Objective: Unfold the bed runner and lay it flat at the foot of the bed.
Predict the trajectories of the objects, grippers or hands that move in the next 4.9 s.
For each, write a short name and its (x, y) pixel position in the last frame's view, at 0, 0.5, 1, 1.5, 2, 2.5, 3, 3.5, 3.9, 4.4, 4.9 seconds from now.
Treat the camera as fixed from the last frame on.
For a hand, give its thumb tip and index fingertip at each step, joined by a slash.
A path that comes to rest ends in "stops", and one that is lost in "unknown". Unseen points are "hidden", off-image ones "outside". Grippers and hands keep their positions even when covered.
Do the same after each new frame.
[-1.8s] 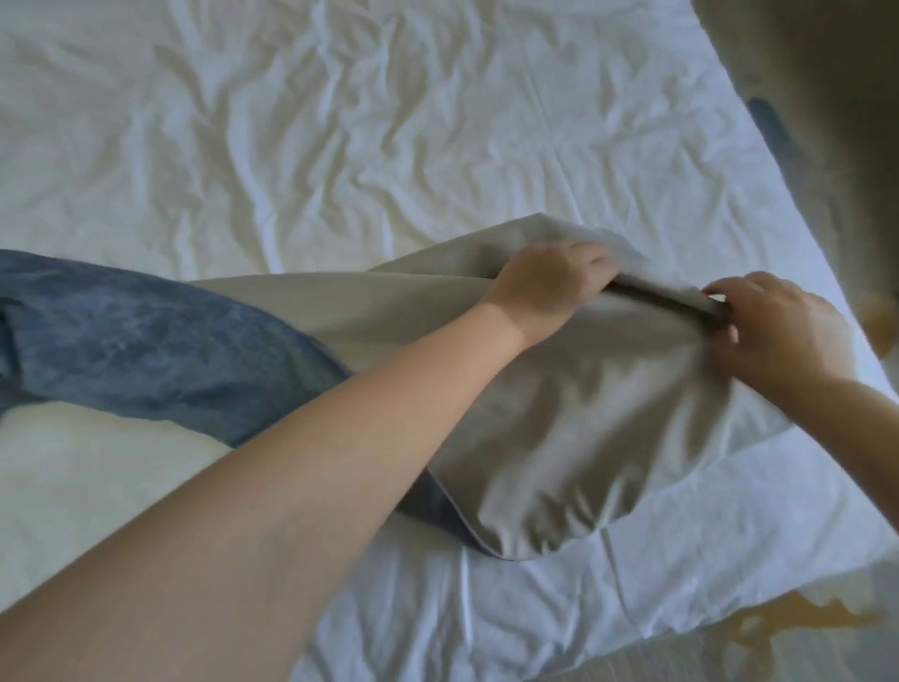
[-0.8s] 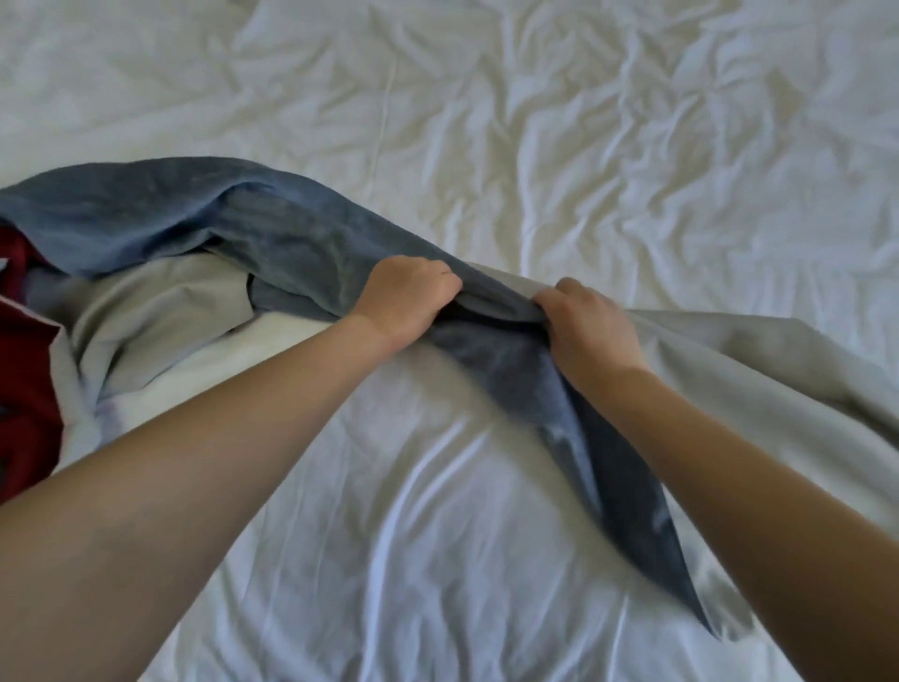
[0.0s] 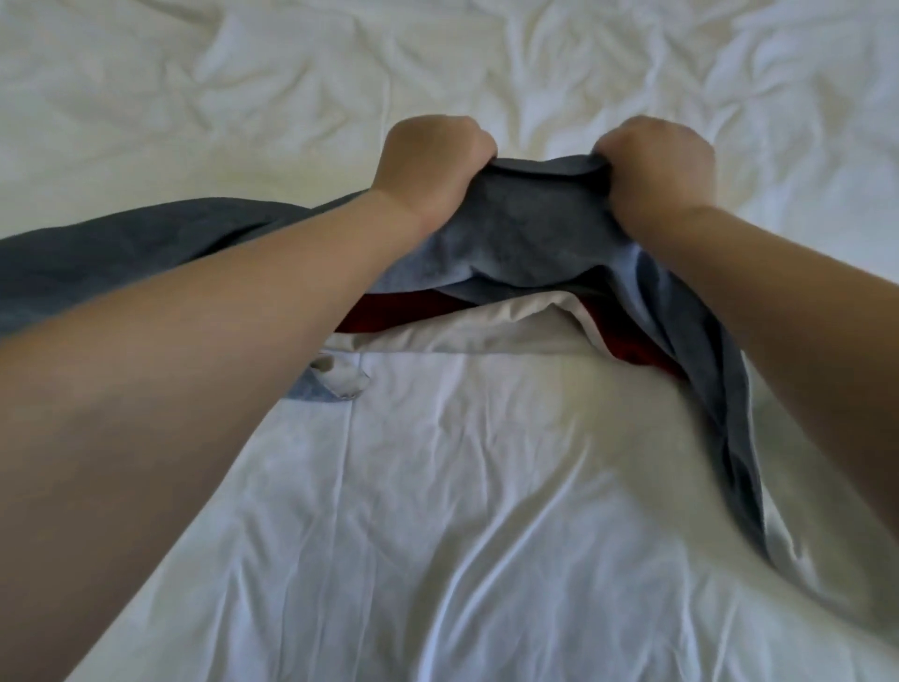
blue-gray bed runner with red stripe: (513, 232) (489, 255) (422, 257) (384, 277) (362, 327) (315, 424) (320, 432) (418, 415) (460, 382) (493, 323) (475, 320)
left hand: (462, 158)/(465, 170) (467, 194)/(465, 198) (445, 342)/(448, 333) (420, 425)/(430, 430) (403, 524)/(412, 528) (329, 656)/(348, 654) (491, 653)/(507, 608) (672, 532)/(682, 539) (725, 409)/(717, 409) (794, 217)/(788, 223) (773, 216)/(763, 164)
right hand: (638, 172)/(619, 174) (598, 200)/(578, 197) (517, 342)/(504, 322) (531, 417)/(519, 425) (509, 516)/(500, 516) (455, 661)/(440, 660) (598, 656)/(609, 600) (726, 595)/(757, 551) (782, 480)/(800, 488) (891, 229)/(898, 230) (829, 243)/(843, 181)

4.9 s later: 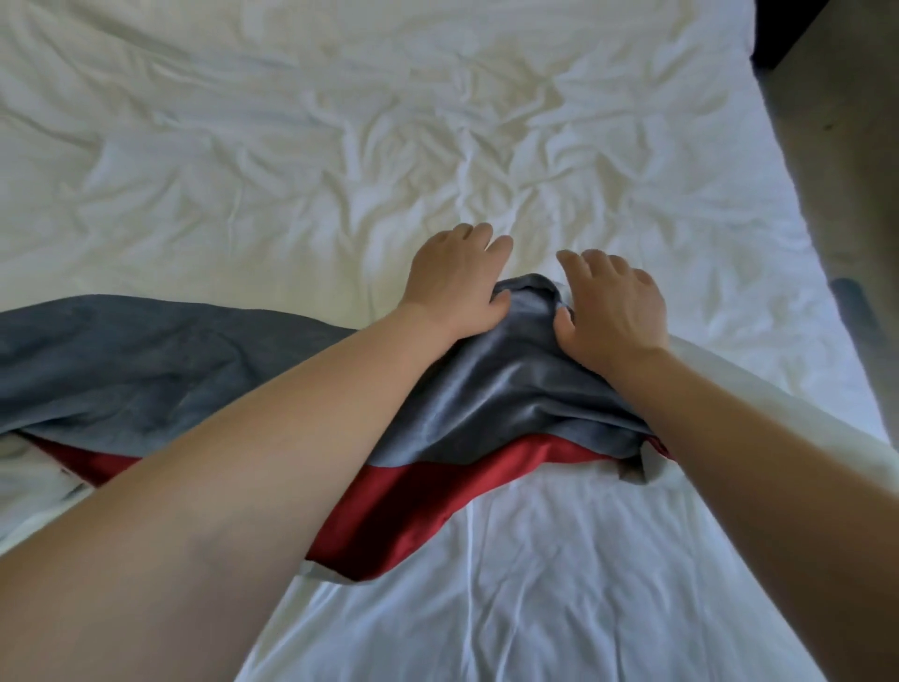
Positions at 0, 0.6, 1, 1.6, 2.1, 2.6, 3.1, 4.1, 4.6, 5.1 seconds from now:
blue-gray bed runner with red stripe: (253, 368) (253, 368) (305, 419) (344, 403) (301, 427) (288, 503) (315, 498) (384, 500) (391, 427) (539, 470)
left hand: (505, 289)/(498, 248) (475, 517)/(470, 480) (443, 535)/(456, 496) (447, 511)/(438, 490) (442, 570)/(446, 566) outside outside (632, 490)/(632, 488) (609, 369)/(625, 372) (615, 290)/(626, 289)
right hand: (563, 307)/(567, 257) (527, 519)/(533, 453) (519, 544)/(508, 483) (469, 506)/(493, 465) (489, 543)/(480, 532) outside outside (768, 565)/(759, 542) (757, 413)/(747, 396) (772, 307)/(755, 301)

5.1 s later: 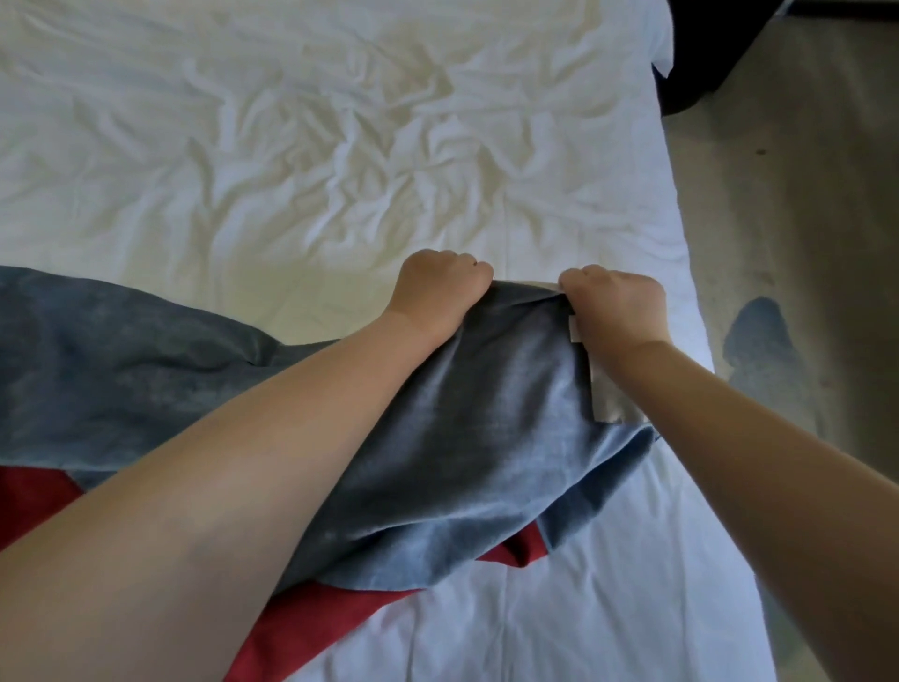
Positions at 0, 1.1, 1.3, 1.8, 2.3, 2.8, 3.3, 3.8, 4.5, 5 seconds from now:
blue-gray bed runner with red stripe: (372, 464) (284, 458) (291, 463) (313, 473) (363, 471) (391, 489) (300, 517) (332, 497) (378, 548) (385, 587)
left hand: (447, 280)/(464, 281) (557, 487)/(556, 463) (569, 557)/(569, 513) (555, 529)/(565, 529) (714, 621)/(710, 640) (731, 677)/(722, 632) outside/(493, 660) (425, 635)/(449, 623) outside outside
right hand: (602, 308)/(587, 301) (609, 454)/(587, 434) (619, 523)/(588, 500) (615, 488)/(616, 510) (741, 557)/(753, 587) (734, 590)/(724, 579) outside (599, 647)/(596, 634) outside outside

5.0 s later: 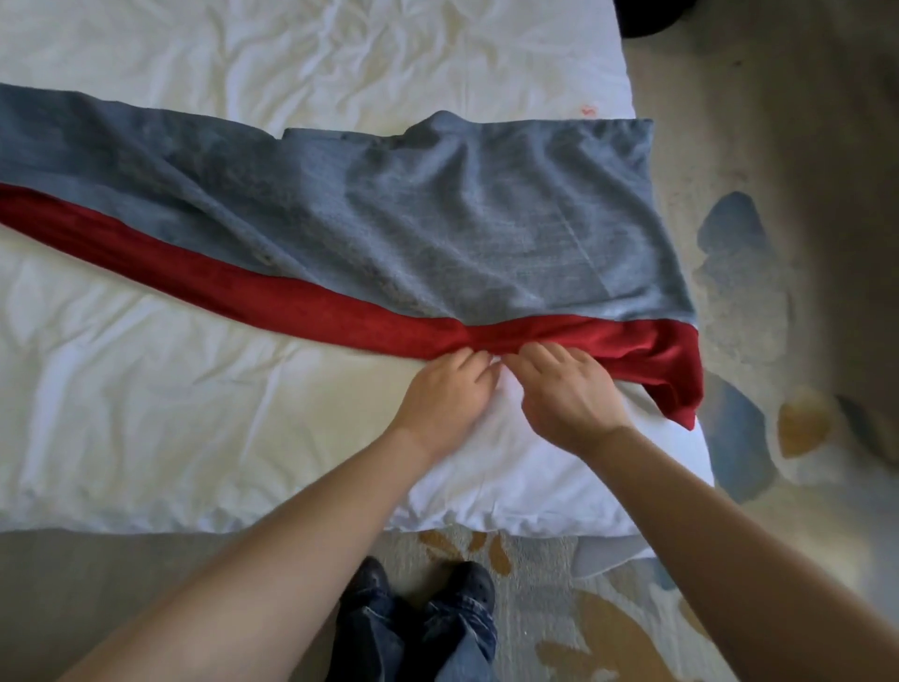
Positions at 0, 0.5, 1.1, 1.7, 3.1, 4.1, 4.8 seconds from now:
blue-gray bed runner with red stripe: (358, 232) (364, 228) (372, 245) (372, 261) (384, 266) (296, 262) (255, 285)
left hand: (478, 382)/(488, 372) (452, 380)/(463, 382) (458, 458)/(470, 459) (501, 460)/(514, 470) (473, 450)/(482, 449) (251, 403)/(267, 400) (219, 446)/(223, 424)
right hand: (542, 390)/(519, 366) (560, 399)/(546, 388) (567, 441)/(555, 442) (611, 461)/(592, 452) (542, 472)/(547, 459) (307, 442)/(321, 424) (279, 448)/(286, 427)

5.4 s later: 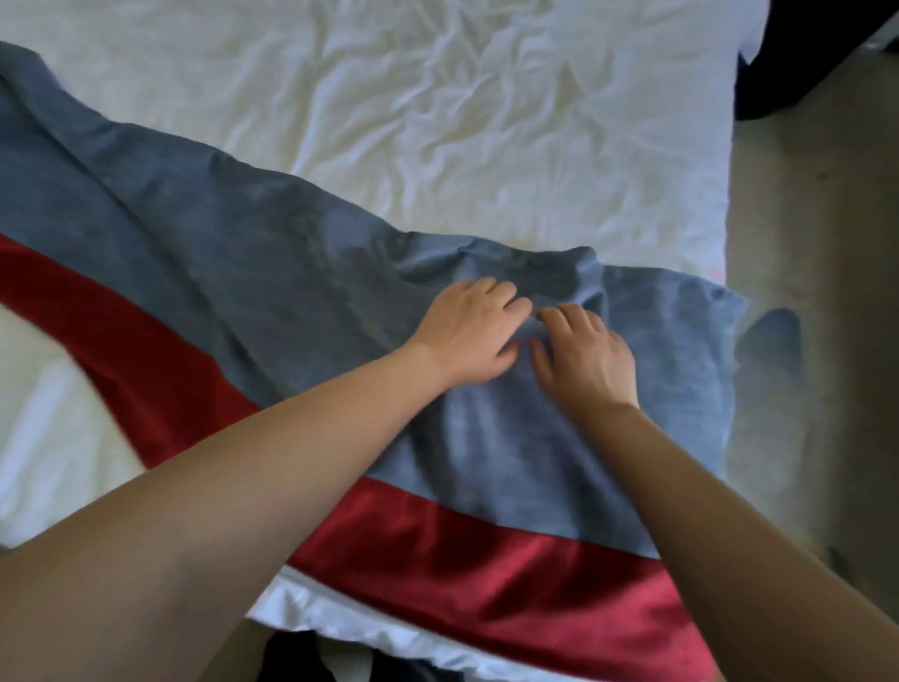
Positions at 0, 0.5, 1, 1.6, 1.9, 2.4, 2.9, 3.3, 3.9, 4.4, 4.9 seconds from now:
blue-gray bed runner with red stripe: (309, 323) (447, 418) (513, 401) (471, 371) (472, 364) (447, 236) (418, 232) (384, 273) (390, 316) (402, 355) (393, 369)
left hand: (511, 344)/(510, 317) (575, 273)/(590, 253) (664, 245)/(687, 244) (586, 231)/(584, 227) (561, 216)/(574, 225) (596, 202)/(617, 206) (595, 217)/(582, 198) (539, 323)/(526, 301) (394, 504)/(403, 505) (430, 601)/(456, 611) (390, 558)/(403, 566)
right hand: (538, 343)/(547, 322) (678, 296)/(671, 261) (818, 308)/(798, 311) (646, 238)/(640, 247) (645, 241)/(635, 244) (702, 233)/(686, 233) (620, 233)/(633, 206) (578, 345)/(595, 318) (514, 544)/(511, 541) (593, 628)/(588, 626) (661, 645)/(651, 643)

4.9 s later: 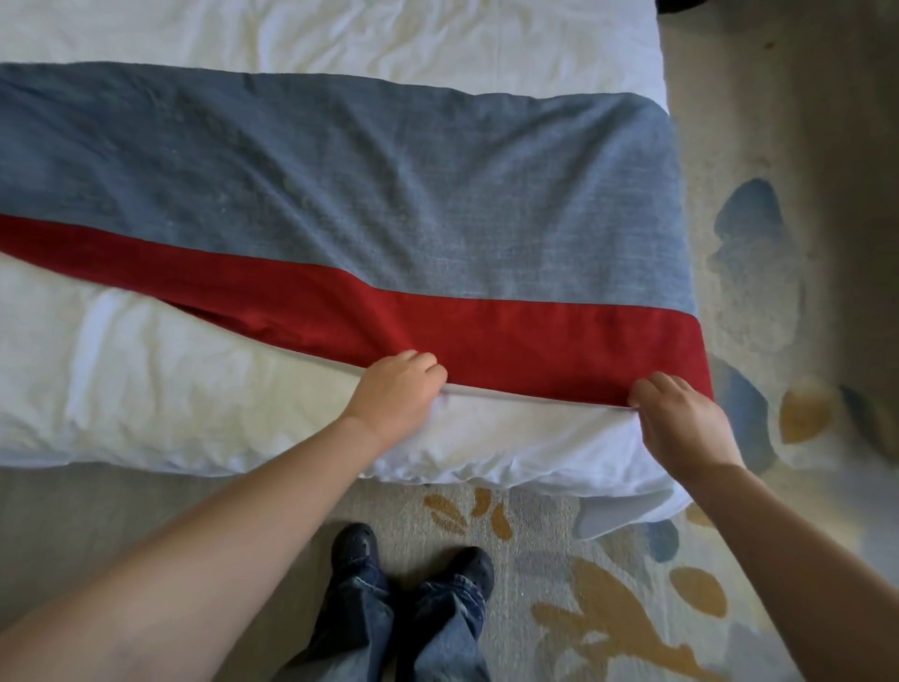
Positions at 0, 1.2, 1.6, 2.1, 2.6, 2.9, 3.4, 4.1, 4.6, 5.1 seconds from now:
blue-gray bed runner with red stripe: (372, 225) (314, 266) (291, 259) (241, 264) (211, 258) (224, 247) (226, 265) (195, 254) (195, 254) (301, 258)
left hand: (409, 398)/(421, 399) (345, 443)/(354, 443) (317, 422)/(317, 425) (204, 413)/(215, 416) (155, 382)/(158, 381) (163, 340)/(182, 319) (123, 411)/(123, 414) (68, 296)/(72, 260) (200, 157)/(196, 147) (261, 125)/(277, 124)
right hand: (659, 418)/(649, 416) (427, 434)/(424, 432) (390, 437)/(402, 426) (292, 412)/(288, 405) (220, 390)/(205, 393) (236, 361)/(245, 353) (187, 421)/(204, 413) (128, 305)/(143, 268) (285, 149)/(297, 149) (369, 136)/(366, 131)

